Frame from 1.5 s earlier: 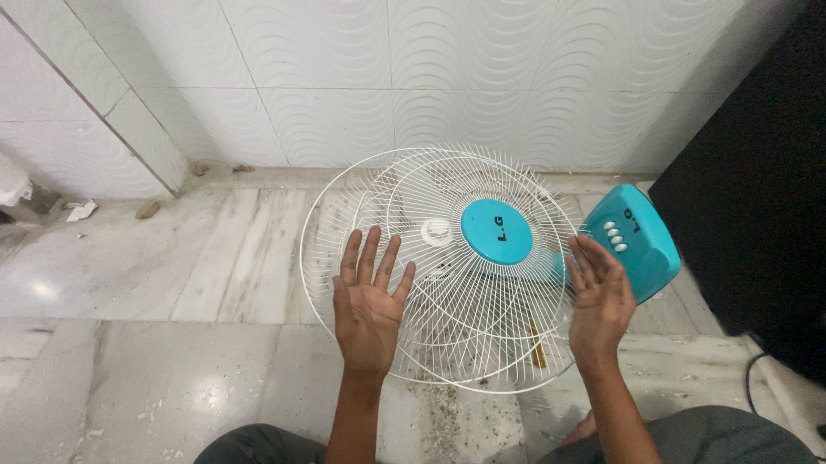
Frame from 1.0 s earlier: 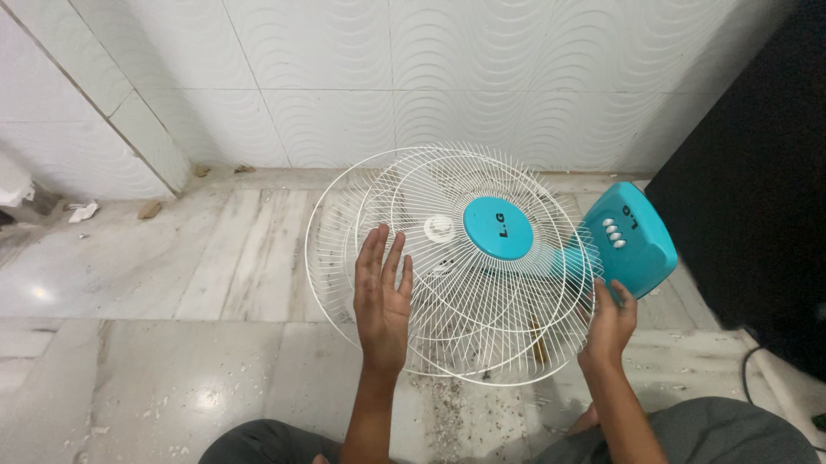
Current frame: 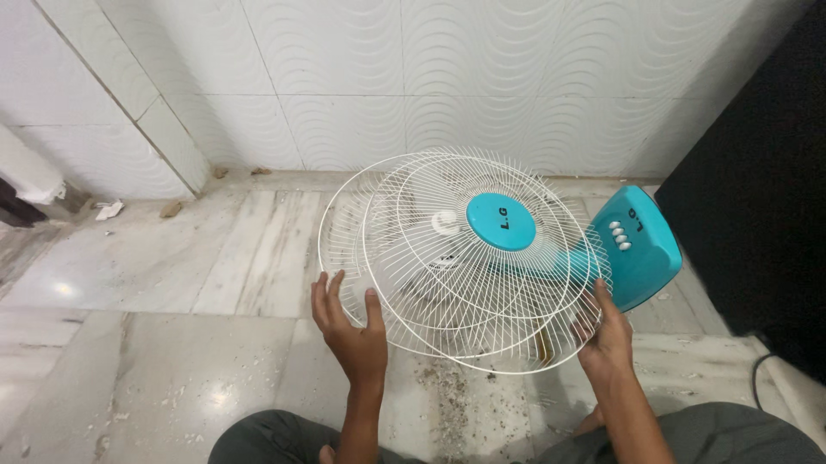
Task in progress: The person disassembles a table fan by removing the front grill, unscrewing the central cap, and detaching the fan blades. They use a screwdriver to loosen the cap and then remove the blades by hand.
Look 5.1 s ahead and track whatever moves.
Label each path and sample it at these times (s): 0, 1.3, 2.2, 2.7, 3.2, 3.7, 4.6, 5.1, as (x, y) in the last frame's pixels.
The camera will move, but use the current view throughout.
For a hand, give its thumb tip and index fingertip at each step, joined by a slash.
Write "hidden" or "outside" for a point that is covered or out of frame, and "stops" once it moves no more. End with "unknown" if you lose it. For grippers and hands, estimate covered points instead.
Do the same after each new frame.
white wire front grill with blue cap: (484, 253) (460, 237) (554, 189) (582, 173) (600, 175) (580, 195) (566, 187) (411, 187)
teal table fan body with blades and rear grill: (545, 262) (529, 263) (602, 235) (620, 228) (611, 228) (605, 237) (607, 224) (607, 224)
left hand: (371, 294)/(343, 274) (344, 298)/(332, 278) (430, 227)/(422, 212) (450, 203)/(443, 191) (436, 256)/(425, 237) (416, 293)/(405, 273) (409, 289)/(397, 272) (331, 274)/(329, 259)
right hand: (600, 284)/(590, 284) (568, 277)/(554, 267) (643, 249)/(629, 239) (663, 235)/(662, 226) (665, 231)/(675, 223) (652, 247)/(678, 233) (622, 248)/(628, 226) (437, 315)/(440, 290)

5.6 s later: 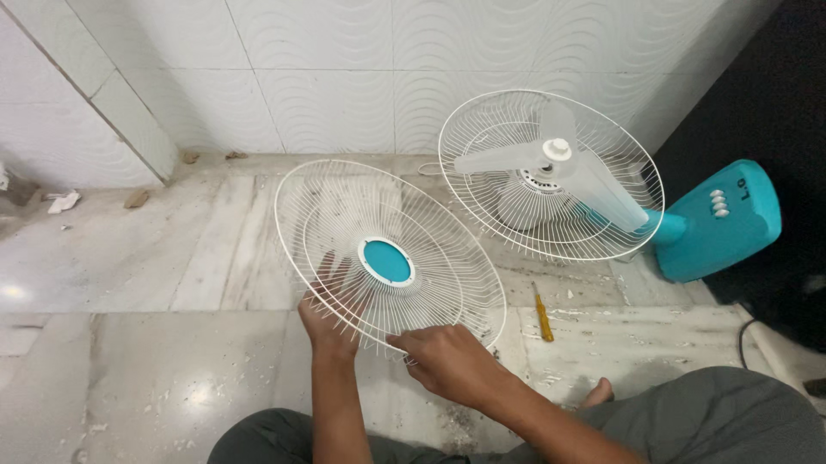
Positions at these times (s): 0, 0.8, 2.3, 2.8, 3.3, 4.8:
white wire front grill with blue cap: (388, 260) (424, 275) (473, 296) stops
yellow-handled screwdriver: (542, 314) (547, 302) (504, 321) (506, 324) (511, 322) (498, 318)
left hand: (318, 277)/(334, 253) (351, 302)/(306, 314) (498, 329)/(490, 309) (498, 328)/(486, 312) stops
right hand: (416, 367)/(389, 338) (549, 304)/(556, 285) (509, 319)/(511, 317) stops

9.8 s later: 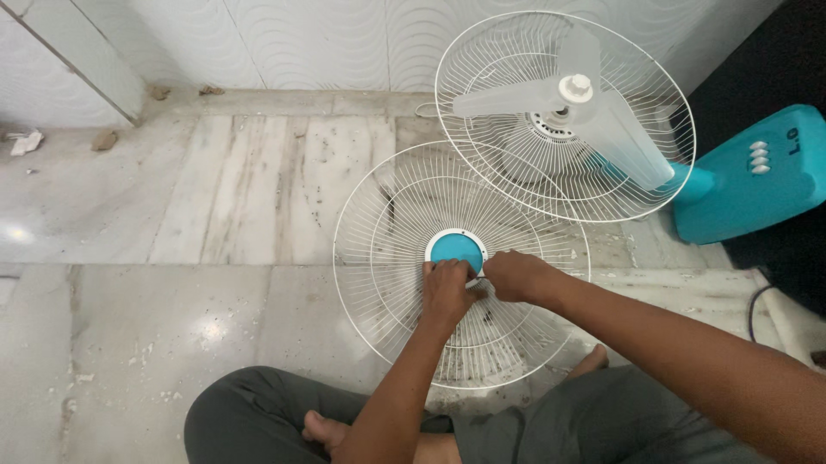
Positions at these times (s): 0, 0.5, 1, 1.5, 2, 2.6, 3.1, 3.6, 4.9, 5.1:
yellow-handled screwdriver: (483, 276) (488, 277) (494, 278) (483, 276) (479, 274) (491, 273) (492, 275) (482, 274) (491, 281) (499, 269)
right hand: (503, 286)/(500, 283) (476, 287)/(478, 283) (498, 276)/(499, 281) (493, 279)/(495, 274) (500, 274)/(500, 275) (492, 273)/(509, 269) (497, 280)/(504, 284) (508, 274)/(505, 274) (498, 284)/(505, 286) (506, 273)/(510, 277)

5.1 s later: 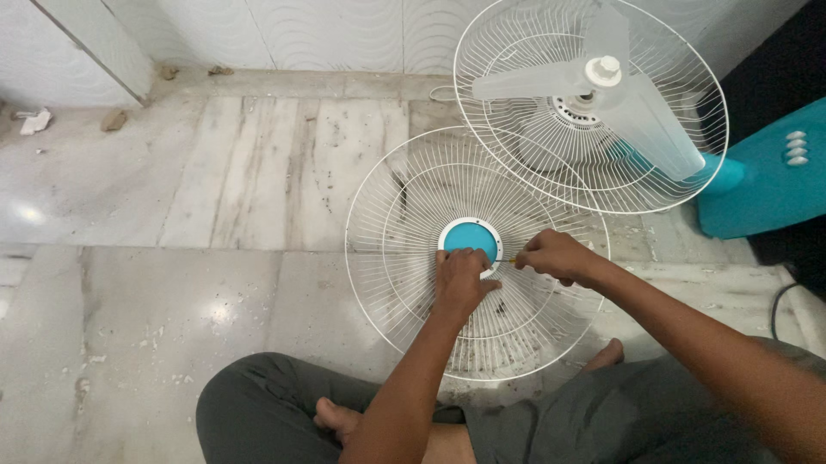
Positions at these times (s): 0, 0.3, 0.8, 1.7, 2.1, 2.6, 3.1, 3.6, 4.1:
yellow-handled screwdriver: (512, 262) (510, 267) (507, 268) (488, 269) (496, 266) stops
right hand: (520, 267)/(524, 271) (517, 270)/(518, 274) (513, 267)/(519, 282) (509, 265)/(501, 268) (499, 263)/(516, 257) (514, 274)/(518, 266) (511, 275)/(518, 268) (513, 263)/(517, 265) (511, 265)/(519, 264)

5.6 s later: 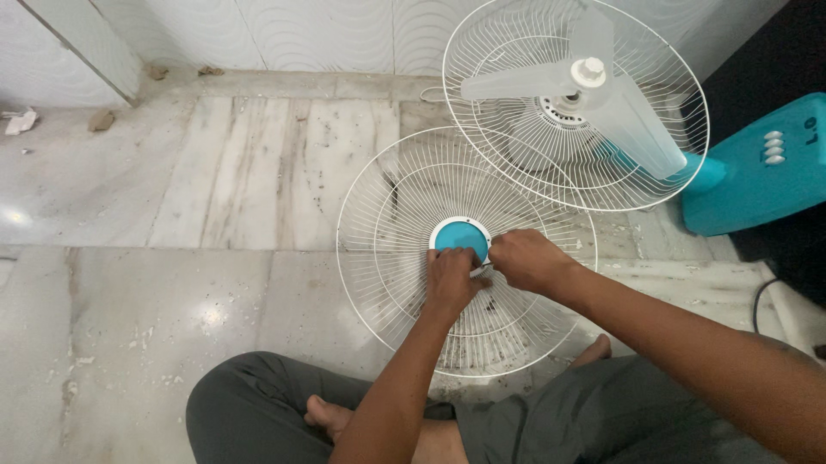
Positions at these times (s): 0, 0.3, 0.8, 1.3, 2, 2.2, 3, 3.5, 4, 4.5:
yellow-handled screwdriver: (488, 264) (486, 263) (484, 263) (523, 267) (546, 278) (546, 276) (535, 280) (546, 284) (539, 285) (527, 282)
small screw: hidden hidden hidden hidden (518, 256) (519, 257) (266, 229) (276, 210) (267, 215) hidden
left hand: (489, 285)/(477, 268) (489, 283)/(477, 267) (489, 282)/(478, 260) (485, 267)/(482, 264) (521, 254)/(516, 248) (520, 258)/(519, 252) (267, 234)/(268, 223) (277, 219)/(273, 205) (265, 220)/(265, 206) (395, 270)/(413, 254)
right hand: (508, 264)/(507, 264) (509, 257)/(495, 260) (507, 266)/(491, 255) (540, 275)/(533, 263) (532, 280)/(528, 263) (532, 279)/(528, 262) (519, 285)/(519, 273) (522, 285)/(527, 276) (516, 289)/(522, 279) (522, 291)/(518, 276)

